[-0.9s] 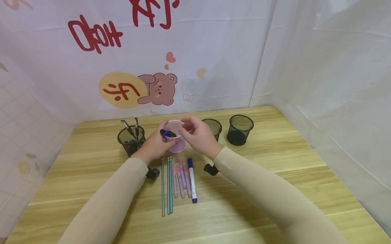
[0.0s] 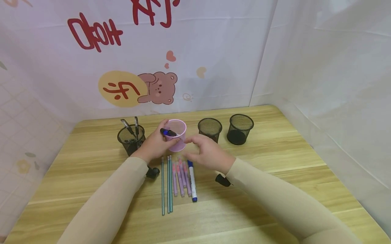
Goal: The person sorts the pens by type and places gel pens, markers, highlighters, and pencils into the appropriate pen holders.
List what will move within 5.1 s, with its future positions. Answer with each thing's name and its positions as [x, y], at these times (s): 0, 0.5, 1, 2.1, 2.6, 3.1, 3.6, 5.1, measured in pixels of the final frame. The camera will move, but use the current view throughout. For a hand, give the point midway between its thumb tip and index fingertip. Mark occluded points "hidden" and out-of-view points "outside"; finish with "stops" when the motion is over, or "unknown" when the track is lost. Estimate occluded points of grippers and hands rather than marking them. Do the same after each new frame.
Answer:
blue-capped white marker: [192, 180] [192, 180] [192, 179] [195, 178] [197, 178] [197, 178] [193, 172] [188, 146]
right hand: [183, 150] [187, 163] [188, 173] [193, 173] [192, 172] [191, 166] [191, 160] [186, 140]

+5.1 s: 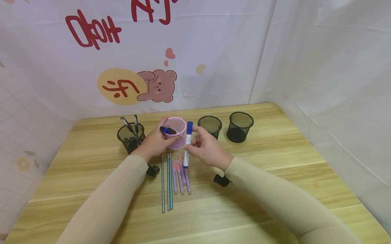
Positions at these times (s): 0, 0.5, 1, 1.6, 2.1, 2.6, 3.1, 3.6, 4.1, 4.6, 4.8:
blue-capped white marker: [188, 144] [186, 132] [186, 115] [181, 118] [178, 122] [173, 129] stops
right hand: [186, 138] [184, 127] [184, 111] [179, 116] [177, 123] [180, 124] [185, 125] [204, 117] [210, 121] stops

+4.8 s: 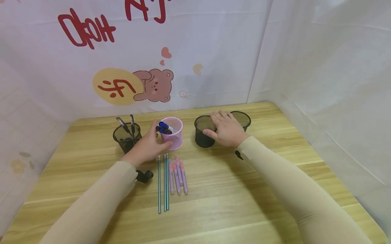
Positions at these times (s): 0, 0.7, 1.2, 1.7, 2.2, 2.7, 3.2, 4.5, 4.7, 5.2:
green pencil: [159, 184] [159, 184] [158, 184] [156, 185] [152, 183] [148, 180] [157, 164] [195, 112] [199, 105] [203, 110]
left hand: [164, 130] [157, 174] [159, 179] [158, 181] [154, 180] [149, 178] [159, 162] [197, 114] [201, 106] [205, 108]

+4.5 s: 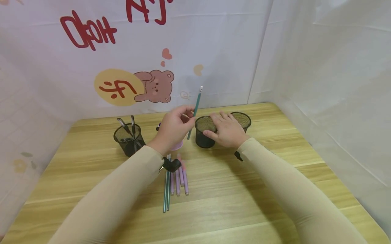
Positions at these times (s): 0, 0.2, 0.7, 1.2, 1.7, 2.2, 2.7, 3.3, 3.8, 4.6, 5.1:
green pencil: [195, 113] [199, 106] [203, 111] [207, 122] stops
green pencil: [166, 184] [166, 184] [166, 184] [166, 184] [166, 184] [166, 184] [166, 184] [166, 184] [158, 182] [152, 174] [156, 168]
left hand: [197, 114] [201, 107] [205, 108] [202, 111] [199, 123] [174, 151] [167, 169] [168, 172] [163, 171] [156, 169] [163, 161]

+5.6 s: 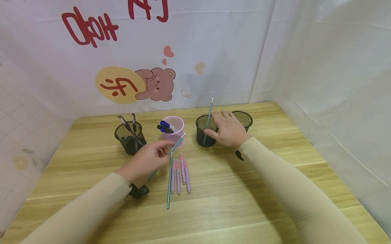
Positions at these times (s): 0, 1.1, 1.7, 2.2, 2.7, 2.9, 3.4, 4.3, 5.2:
green pencil: [167, 157] [187, 135] [195, 121] [197, 106] [200, 101] [202, 103] [204, 109] [209, 121] [209, 121]
left hand: [172, 152] [191, 130] [198, 115] [199, 101] [202, 96] [204, 98] [205, 103] [206, 110] [198, 135]

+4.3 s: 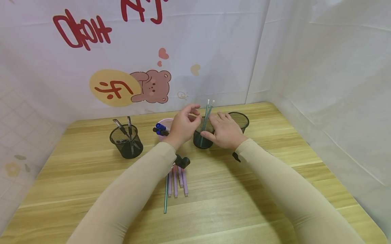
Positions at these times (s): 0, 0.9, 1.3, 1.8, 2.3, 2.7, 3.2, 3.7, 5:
green pencil: [167, 184] [167, 184] [167, 184] [167, 184] [167, 184] [167, 184] [165, 183] [160, 182] [168, 158]
left hand: [202, 111] [194, 137] [177, 156] [170, 171] [169, 172] [169, 172] [166, 171] [164, 171] [172, 154]

